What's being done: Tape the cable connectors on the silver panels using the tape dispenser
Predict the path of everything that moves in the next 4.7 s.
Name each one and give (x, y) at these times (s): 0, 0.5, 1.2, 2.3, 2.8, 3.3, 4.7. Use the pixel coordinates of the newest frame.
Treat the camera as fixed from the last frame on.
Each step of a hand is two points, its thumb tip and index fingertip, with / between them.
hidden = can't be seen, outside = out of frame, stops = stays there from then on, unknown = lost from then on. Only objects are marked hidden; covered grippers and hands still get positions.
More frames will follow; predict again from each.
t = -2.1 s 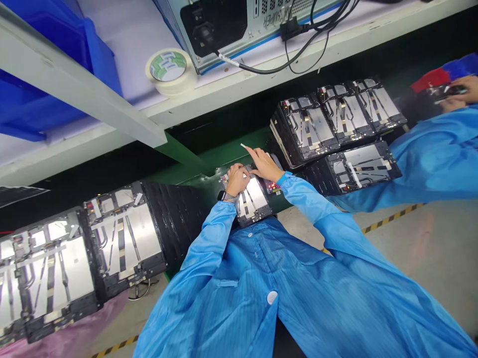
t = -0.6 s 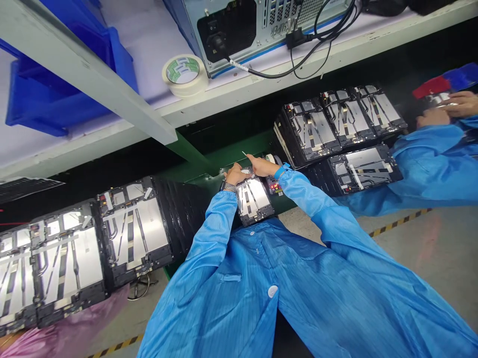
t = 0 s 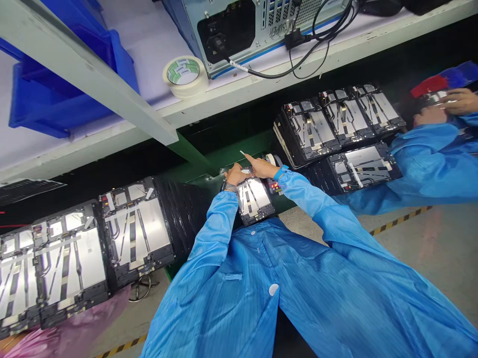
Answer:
white tape strip: (242, 152) (255, 146) (262, 155) (220, 169) (222, 170) (231, 187) (234, 184)
left hand: (254, 175)/(243, 169) (254, 175)/(243, 170) (224, 186)/(221, 183) (230, 185)/(226, 183) (233, 184)/(226, 183) (232, 185)/(223, 179) (231, 184)/(233, 181)
right hand: (253, 175)/(245, 154) (254, 170)/(256, 149) (255, 174)/(261, 156) (236, 180)/(224, 170) (235, 180)/(226, 172) (235, 191)/(233, 185) (243, 192)/(233, 186)

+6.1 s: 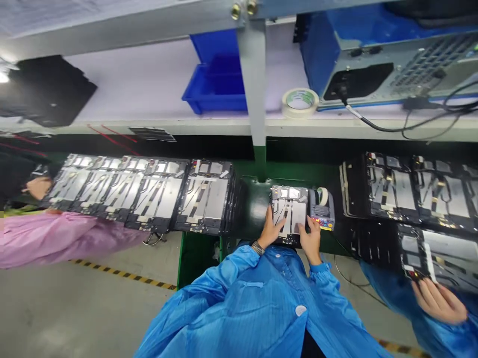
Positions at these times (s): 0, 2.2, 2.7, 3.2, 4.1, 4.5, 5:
silver panel with black frame: (288, 213) (212, 193) stops
white tape strip: hidden hidden hidden hidden (329, 239) (318, 239) (336, 219)
white tape strip: hidden hidden hidden hidden (318, 233) (305, 234) (320, 220)
right hand: (301, 223)/(304, 214) (321, 232)/(320, 237) (320, 228)/(321, 233) (324, 233)/(326, 238) (317, 237)/(325, 241) (302, 234)/(315, 239) (320, 226)/(339, 221)

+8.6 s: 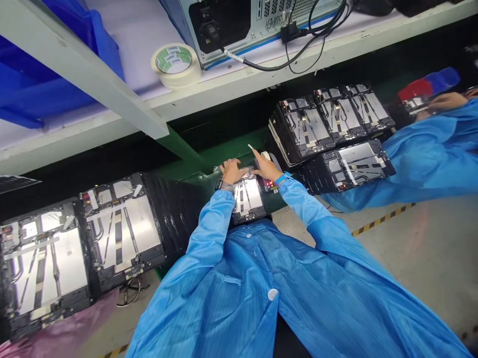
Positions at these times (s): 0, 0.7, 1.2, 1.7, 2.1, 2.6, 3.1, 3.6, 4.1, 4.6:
white tape strip: (250, 147) (222, 164) (217, 169) (228, 181) (228, 184) (229, 183) (228, 183) (230, 183) hidden hidden
left hand: (245, 169)/(239, 164) (227, 185)/(223, 182) (229, 181)/(224, 182) (229, 181)/(222, 182) (227, 183)/(218, 178) (228, 183)/(227, 177) (228, 183)/(229, 179) (228, 182)/(230, 180) (234, 195)/(227, 189) (235, 205)/(227, 196)
right hand: (253, 171)/(253, 149) (234, 179)/(224, 165) (233, 179)/(220, 171) (233, 188)/(232, 179) (234, 189)/(230, 182) (237, 184)/(231, 183) (238, 185)/(231, 185) (238, 191)/(228, 183) (258, 200)/(262, 192) (250, 207)/(254, 196)

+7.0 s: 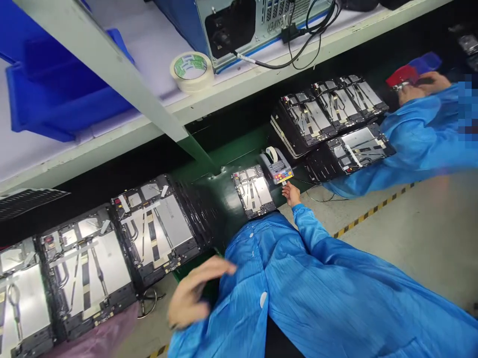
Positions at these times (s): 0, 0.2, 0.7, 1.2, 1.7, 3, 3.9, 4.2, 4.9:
white tape strip: hidden hidden (283, 185) (283, 184) (281, 174) (258, 172) (256, 170) (258, 168) hidden
white tape strip: hidden hidden hidden (289, 181) (290, 167) (251, 159) (251, 152) (257, 147) (238, 165)
left hand: (210, 299)/(223, 263) (250, 223)/(253, 213) (244, 197)/(245, 194) (255, 182)/(249, 175) (260, 174)/(248, 166) (258, 174)/(248, 169) (258, 175)/(247, 168) (259, 174)/(247, 168) (234, 186)/(230, 182)
right hand: (287, 180)/(286, 184) (285, 181)/(286, 183) (284, 184)/(290, 185) (282, 182)/(289, 184) (282, 175)/(291, 164) (263, 172)/(253, 159) (260, 175)/(254, 153) (261, 169)/(258, 149) (245, 182)/(240, 168)

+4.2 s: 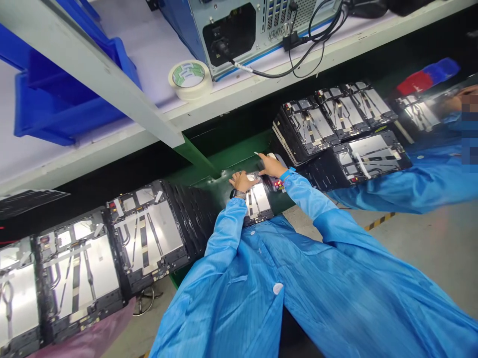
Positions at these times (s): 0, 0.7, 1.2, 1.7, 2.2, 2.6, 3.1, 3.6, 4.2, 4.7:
white tape strip: (257, 153) (237, 171) (228, 174) (228, 175) (232, 177) (238, 190) (237, 189) (237, 190) (239, 189) (245, 188)
left hand: (258, 181)/(247, 174) (233, 191)/(229, 187) (238, 186)/(234, 186) (238, 186)/(235, 186) (237, 187)/(234, 186) (237, 188)/(231, 182) (237, 188)/(231, 180) (237, 189)/(237, 185) stops
right hand: (260, 175)/(258, 155) (244, 188)/(239, 174) (242, 184)/(231, 176) (240, 184)/(230, 176) (242, 185)/(232, 176) (243, 194)/(241, 187) (244, 191)/(239, 188) (245, 187)/(239, 188) (244, 196)/(239, 189) (255, 192)/(249, 187)

